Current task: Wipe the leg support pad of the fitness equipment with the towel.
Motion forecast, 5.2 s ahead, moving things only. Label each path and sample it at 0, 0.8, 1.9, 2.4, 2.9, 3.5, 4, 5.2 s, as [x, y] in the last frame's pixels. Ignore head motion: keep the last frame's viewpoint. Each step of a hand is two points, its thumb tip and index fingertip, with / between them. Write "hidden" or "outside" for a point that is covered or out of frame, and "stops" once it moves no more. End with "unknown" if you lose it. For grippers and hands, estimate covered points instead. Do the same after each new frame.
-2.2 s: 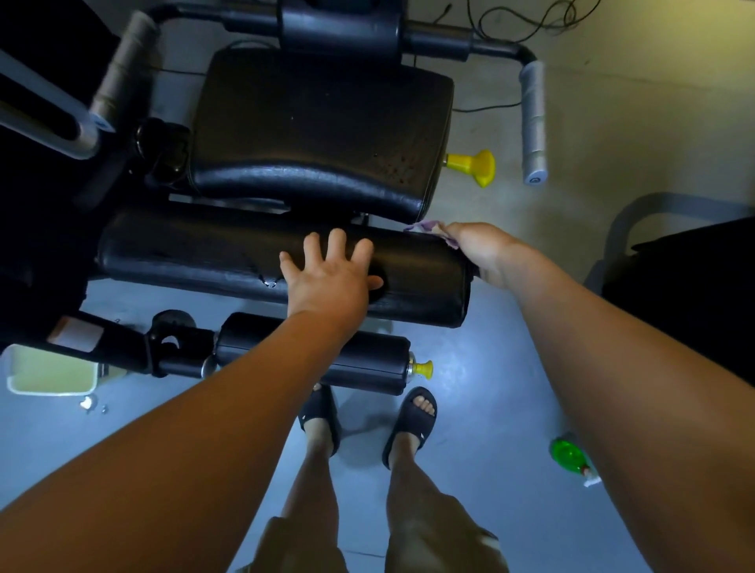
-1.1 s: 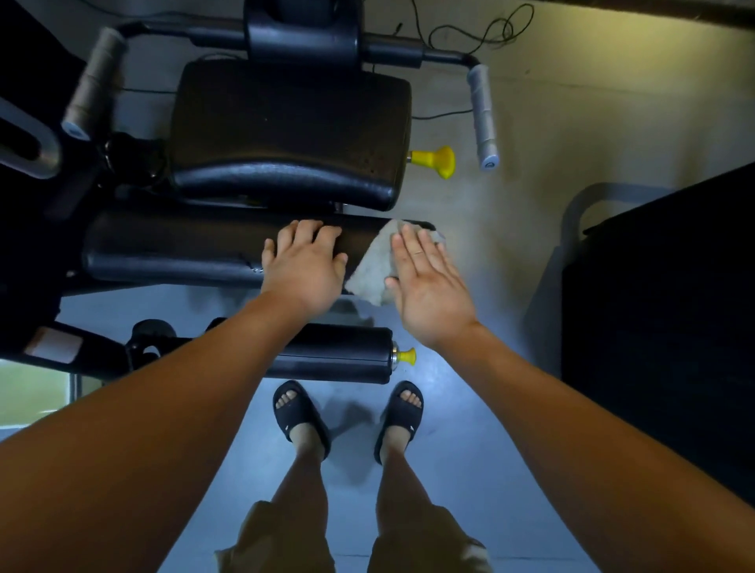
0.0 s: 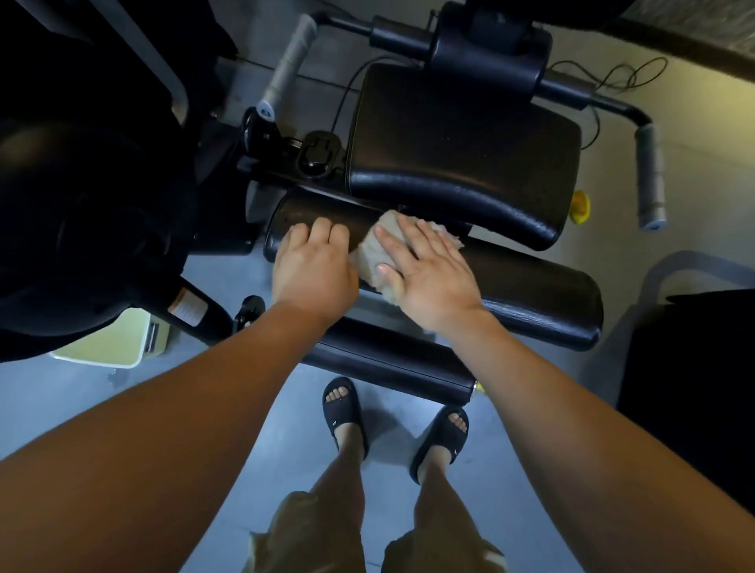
grey and purple towel: [387, 246] [436, 225] [342, 201] [275, 203] [299, 230] [351, 226] [379, 256] [374, 244]
left hand: [341, 263]/[335, 246] [363, 249]/[344, 242] [309, 243]/[271, 216] [244, 235]/[248, 229] [243, 233]/[248, 218] [303, 242]/[303, 222] [360, 260]/[355, 248] [351, 254]/[349, 248]
right hand: [386, 263]/[385, 226] [435, 217]/[447, 228] [351, 207]/[345, 201] [290, 223]/[266, 198] [315, 234]/[299, 209] [359, 224]/[359, 197] [390, 245]/[376, 216] [376, 249]/[393, 227]

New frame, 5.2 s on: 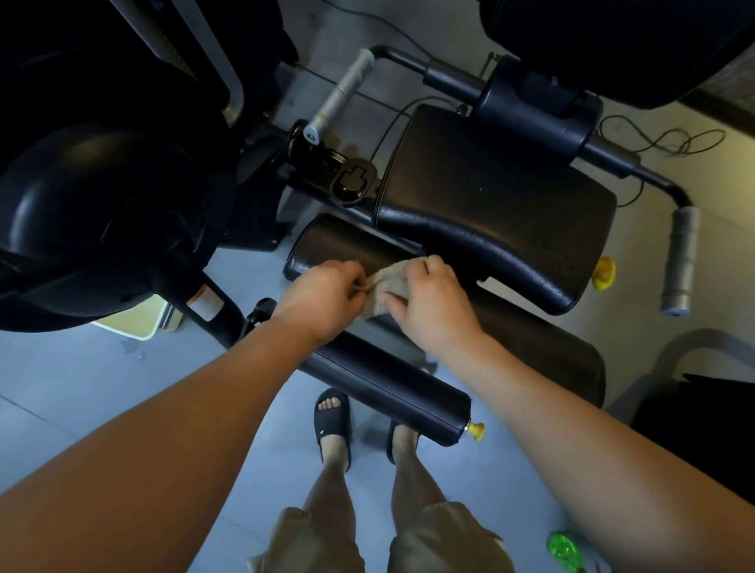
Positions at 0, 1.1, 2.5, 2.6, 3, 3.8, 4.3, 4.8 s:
grey and purple towel: [387, 286] [337, 219] [470, 292] [490, 302] [581, 348] [543, 380] [449, 312] [549, 326]
left hand: [363, 292]/[362, 285] [311, 240]/[328, 229] [433, 298]/[445, 286] [453, 309]/[465, 298] [508, 331]/[521, 314] [452, 344]/[460, 332] [364, 316]/[374, 305] [525, 321]/[528, 294]
right hand: [388, 291]/[408, 272] [348, 225]/[350, 244] [472, 299]/[472, 300] [500, 311]/[495, 304] [586, 350]/[592, 356] [542, 394]/[551, 370] [440, 320]/[458, 292] [548, 309]/[535, 306]

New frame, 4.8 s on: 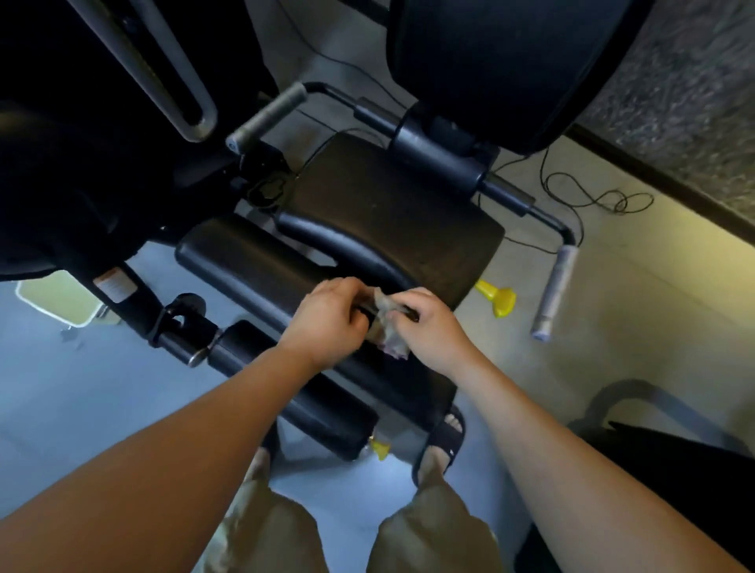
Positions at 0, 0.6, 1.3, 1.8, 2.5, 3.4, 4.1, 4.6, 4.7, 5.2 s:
grey and purple towel: [388, 324] [457, 305] [433, 270] [436, 290] [445, 292] [447, 241] [482, 243] [489, 229] [477, 216] [491, 219]
left hand: [361, 315]/[372, 293] [441, 313]/[432, 306] [415, 293]/[401, 280] [428, 296]/[425, 289] [443, 306]/[437, 297] [438, 251]/[432, 240] [473, 258]/[471, 252] [480, 243]/[479, 230] [468, 229]/[466, 212] [479, 242]/[481, 220]
right hand: [390, 308]/[380, 306] [472, 305]/[465, 293] [456, 276]/[451, 253] [449, 289]/[439, 282] [458, 292]/[454, 289] [460, 237]/[441, 231] [502, 245]/[483, 240] [504, 226]/[489, 224] [493, 209]/[477, 211] [496, 222]/[495, 218]

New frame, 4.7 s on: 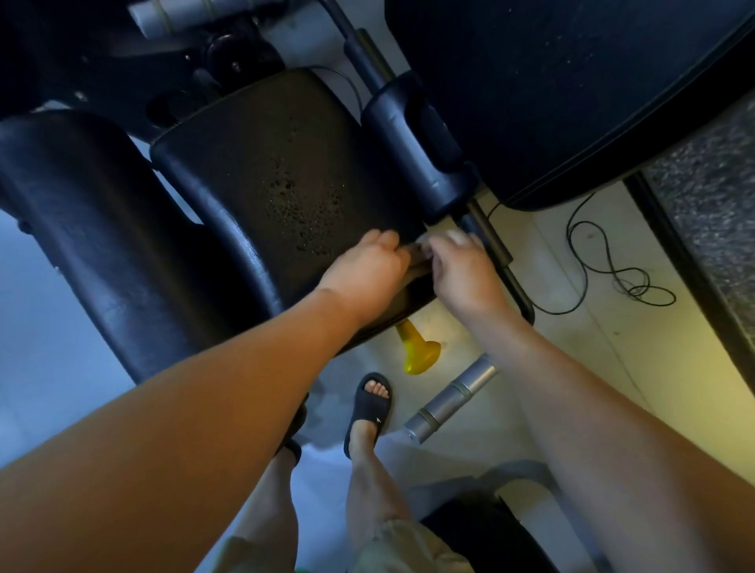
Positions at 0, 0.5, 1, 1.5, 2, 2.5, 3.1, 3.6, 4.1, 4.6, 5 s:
grey and purple towel: [416, 258] [431, 269] [406, 213] [393, 224] [398, 221] [367, 163] [359, 176] [368, 218] [347, 250] [326, 277] [297, 242]
left hand: [393, 271]/[404, 246] [400, 293]/[419, 265] [378, 252]/[386, 228] [356, 268]/[360, 261] [249, 256]/[256, 246] [252, 262]/[227, 218] [245, 261]/[226, 217] [290, 280]/[216, 223] [304, 294]/[235, 248] [300, 294]/[226, 242] [282, 295]/[217, 242]
right hand: [441, 257]/[423, 249] [437, 275]/[439, 269] [416, 215]/[409, 208] [392, 228]/[410, 196] [405, 220]/[406, 195] [377, 165]/[368, 142] [371, 175]/[361, 166] [377, 227]/[371, 218] [353, 276]/[345, 253] [325, 273]/[318, 256] [292, 257]/[304, 233]

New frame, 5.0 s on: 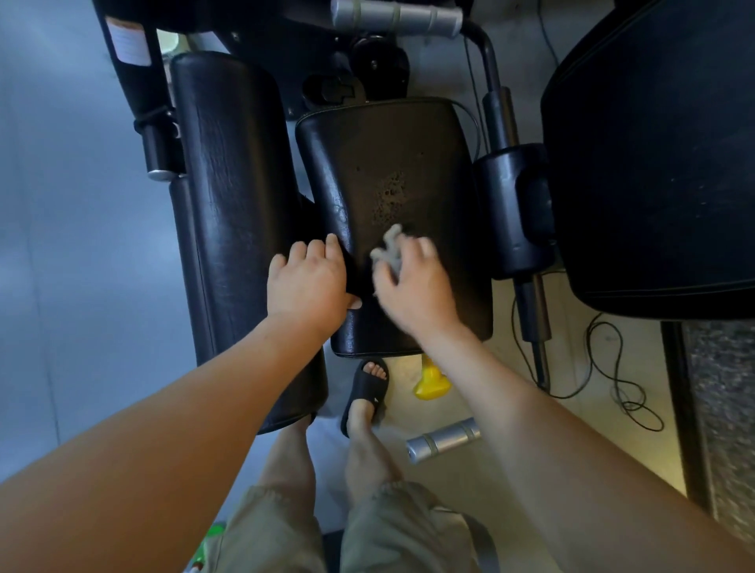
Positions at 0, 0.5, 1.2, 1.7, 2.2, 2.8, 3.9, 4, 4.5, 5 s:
grey and purple towel: [390, 252] [383, 266] [385, 267] [373, 278] [353, 220] [373, 184] [336, 115] [336, 124] [362, 132] [378, 149]
left hand: [360, 291]/[327, 224] [357, 292]/[331, 228] [364, 275]/[351, 278] [352, 299]/[352, 290] [333, 257]/[336, 240] [355, 200]/[363, 179] [326, 111]/[327, 116] [331, 128]/[332, 129] [352, 117]/[364, 119] [374, 130]/[377, 122]
right hand: [383, 264]/[398, 246] [388, 264]/[396, 254] [400, 272]/[413, 274] [387, 291]/[404, 268] [371, 231]/[372, 217] [386, 201]/[376, 177] [350, 134]/[347, 119] [351, 145]/[349, 139] [363, 150]/[358, 149] [384, 158]/[376, 160]

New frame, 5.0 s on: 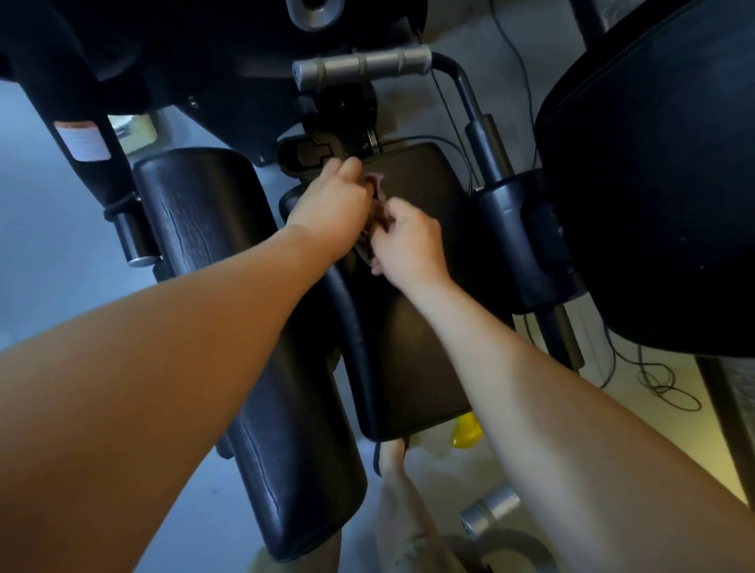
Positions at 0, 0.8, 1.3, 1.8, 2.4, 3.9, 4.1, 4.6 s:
grey and purple towel: [373, 217] [406, 294] [455, 273] [483, 238] [481, 213] [461, 221] [459, 198] [438, 181]
left hand: [364, 198]/[365, 186] [365, 279]/[366, 263] [390, 323]/[355, 222] [388, 322]/[355, 224] [384, 325]/[350, 233] [386, 324]/[354, 246] [386, 325]/[351, 236] [383, 325]/[349, 242]
right hand: [381, 227]/[373, 232] [417, 303]/[426, 292] [442, 289]/[461, 291] [483, 255]/[485, 243] [481, 229]/[473, 225] [455, 240]/[454, 223] [456, 214]/[450, 205] [436, 202]/[435, 200]

